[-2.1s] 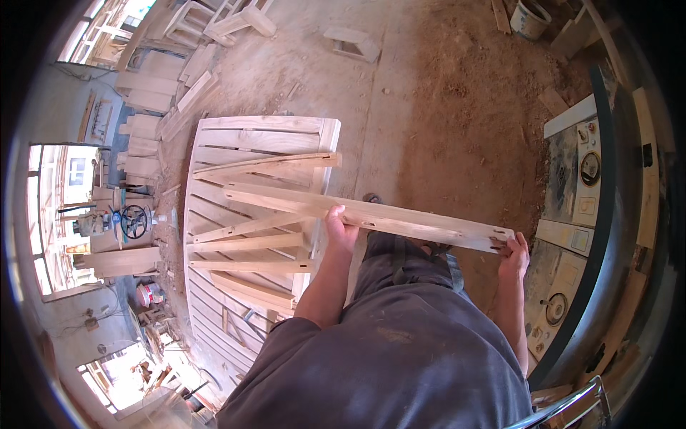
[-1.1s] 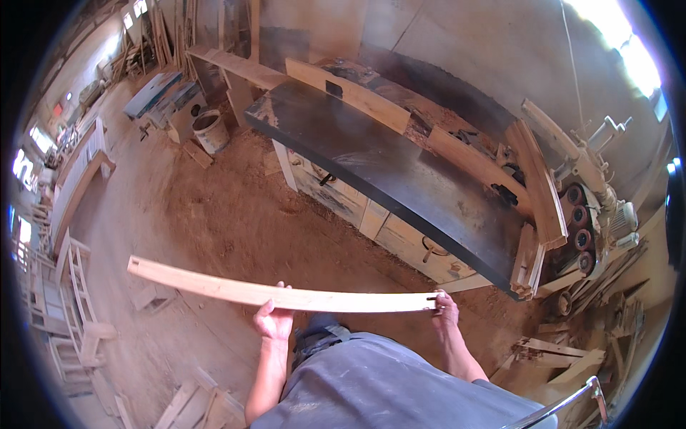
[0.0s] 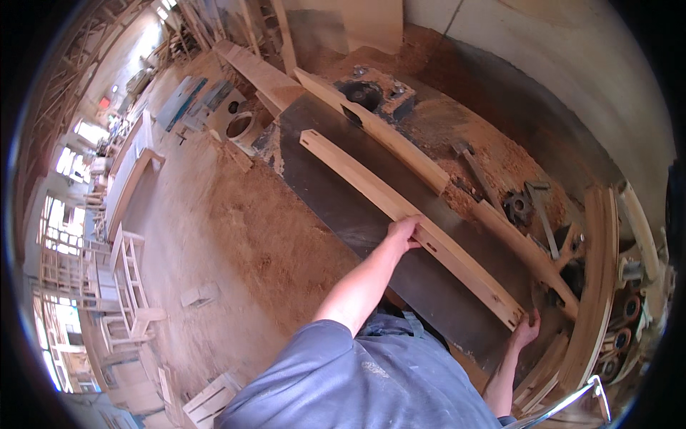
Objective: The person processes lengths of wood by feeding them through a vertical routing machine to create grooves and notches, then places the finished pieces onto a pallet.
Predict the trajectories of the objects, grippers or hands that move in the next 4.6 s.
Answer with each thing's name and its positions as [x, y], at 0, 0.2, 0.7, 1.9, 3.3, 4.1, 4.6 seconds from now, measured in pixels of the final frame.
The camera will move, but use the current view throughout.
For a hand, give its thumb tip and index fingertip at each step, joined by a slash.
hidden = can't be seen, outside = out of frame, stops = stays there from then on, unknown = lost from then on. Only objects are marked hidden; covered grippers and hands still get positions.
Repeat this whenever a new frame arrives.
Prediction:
left hand: [424, 218]/[420, 220] [433, 225]/[430, 231] [330, 153]/[321, 149] [332, 132]/[322, 130] [333, 131]/[318, 130] [327, 136]/[310, 137] [332, 130]/[316, 129]
right hand: [526, 313]/[533, 309] [529, 317]/[534, 312] [536, 327]/[535, 332] [544, 330]/[540, 336] [543, 331]/[542, 337] [542, 332]/[541, 338] [544, 326]/[543, 332]

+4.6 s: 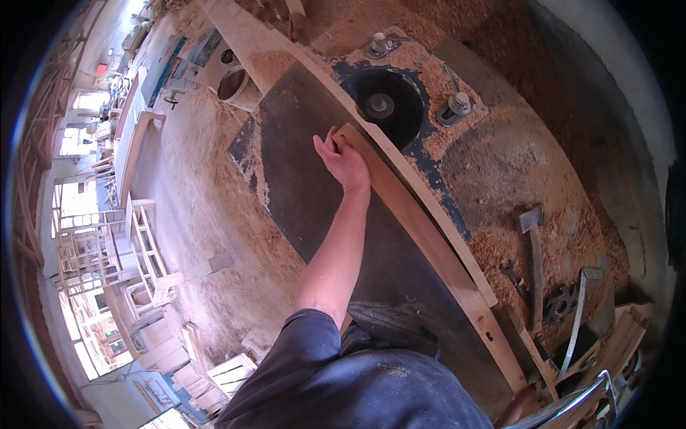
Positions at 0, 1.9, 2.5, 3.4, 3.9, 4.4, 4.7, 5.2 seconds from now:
long wooden rail with mortise slots: [450, 272] [457, 259] [456, 253] [454, 246] [440, 230] [426, 212] [427, 209] [421, 209]
left hand: [340, 138]/[315, 134] [379, 172]/[359, 153] [369, 150]/[346, 135] [398, 190]/[374, 171] [375, 158]/[351, 141] [355, 133]/[330, 118] [362, 141]/[335, 124] [395, 181]/[369, 163]
right hand: [532, 384]/[531, 386] [532, 381]/[530, 380] [530, 375]/[529, 372] [525, 365]/[524, 363] [519, 353]/[518, 349] [510, 341]/[512, 338] [506, 343]/[509, 339] [487, 343]/[501, 327]

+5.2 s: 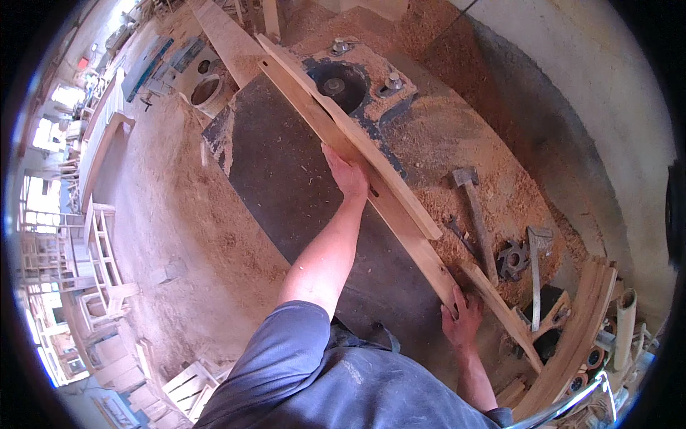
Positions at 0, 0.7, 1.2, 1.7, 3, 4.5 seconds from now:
long wooden rail with mortise slots: [369, 177] [357, 161] [342, 148] [339, 147] [315, 109] [302, 92]
left hand: [347, 159]/[325, 144] [329, 139]/[312, 126] [318, 125]/[303, 113] [318, 123]/[305, 111] [288, 91]/[289, 89] [298, 105]/[290, 95]
right hand: [447, 310]/[458, 289] [432, 289]/[442, 269] [423, 272]/[430, 254] [419, 274]/[415, 270] [382, 223]/[376, 218] [348, 195]/[346, 187]

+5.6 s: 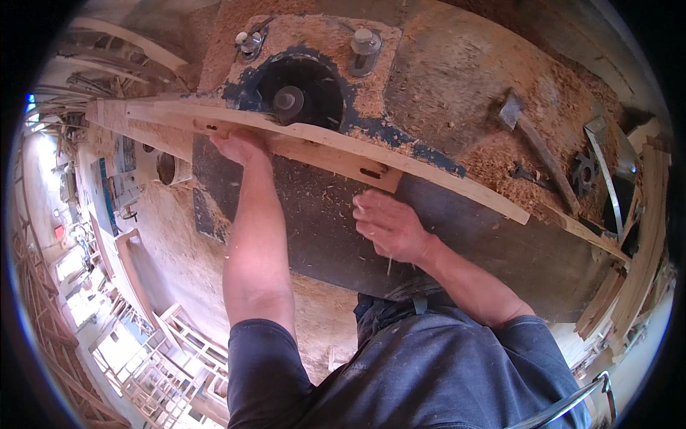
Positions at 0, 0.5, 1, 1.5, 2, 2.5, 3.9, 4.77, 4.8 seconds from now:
long wooden rail with mortise slots: [227, 124] [218, 122] [209, 121] [198, 119] [192, 119] [190, 133] [204, 145] [204, 134] [203, 134]
left hand: [223, 124]/[220, 118] [222, 124]/[215, 119] [212, 122]/[205, 116] [208, 118]/[201, 114] [200, 113]/[190, 113] [215, 123]/[184, 130] [236, 128]/[204, 137] [217, 134]/[193, 134] [216, 133]/[194, 134]
right hand: [367, 228]/[364, 224] [352, 192]/[348, 189] [330, 187]/[329, 185] [311, 178]/[309, 175] [310, 174]/[303, 173] [301, 219]/[293, 212] [365, 218]/[370, 198] [340, 195]/[322, 185] [340, 194]/[322, 184]

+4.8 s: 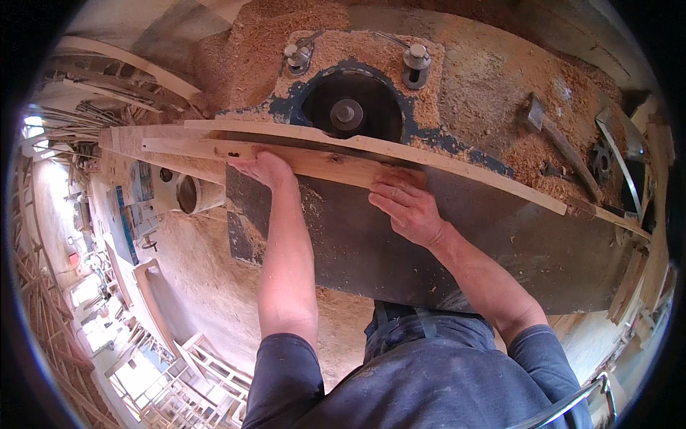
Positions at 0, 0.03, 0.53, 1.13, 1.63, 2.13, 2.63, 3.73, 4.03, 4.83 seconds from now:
long wooden rail with mortise slots: [244, 151] [244, 151] [239, 139] [230, 139] [229, 134] [233, 163] [243, 183] [251, 323] [253, 258] [249, 193]
left hand: [253, 153]/[227, 154] [253, 152]/[228, 153] [249, 137]/[222, 145] [221, 139]/[220, 134] [229, 129]/[214, 134] [246, 161]/[218, 163] [249, 181]/[227, 176] [232, 290]/[225, 270] [236, 242]/[233, 228] [246, 181]/[243, 178]
right hand: [392, 208]/[376, 198] [391, 206]/[376, 196] [381, 193]/[370, 189] [363, 189]/[360, 189] [353, 206]/[347, 201] [363, 257]/[379, 220] [382, 273]/[404, 240] [465, 309]/[477, 262] [446, 278]/[459, 234] [415, 230]/[430, 217]

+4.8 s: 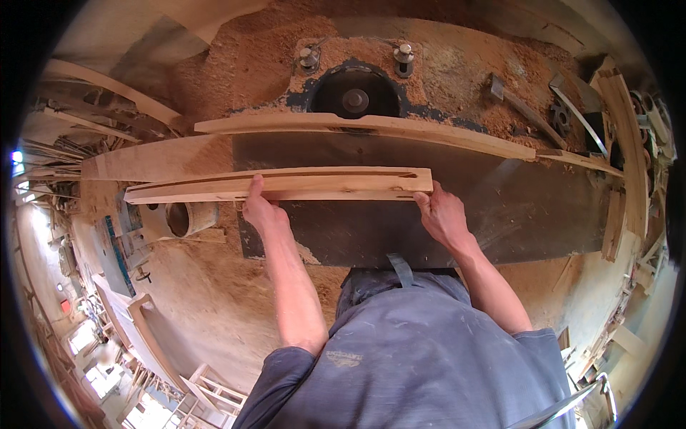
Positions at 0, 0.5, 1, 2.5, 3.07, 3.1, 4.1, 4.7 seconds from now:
long wooden rail with mortise slots: [266, 184] [229, 197] [564, 203] [505, 239] [492, 198] [492, 198] [480, 188] [471, 181]
left hand: [258, 177]/[254, 176] [224, 197]/[198, 182] [535, 239]/[552, 234] [490, 250]/[506, 230] [485, 209]/[495, 191] [485, 209]/[495, 191] [345, 183]/[331, 178] [332, 174]/[322, 165]
right hand: [418, 194]/[427, 183] [427, 224]/[428, 208] [635, 272]/[649, 209] [549, 242]/[547, 244] [555, 242]/[563, 220] [555, 241]/[563, 219] [568, 215]/[563, 196] [563, 205]/[561, 187]

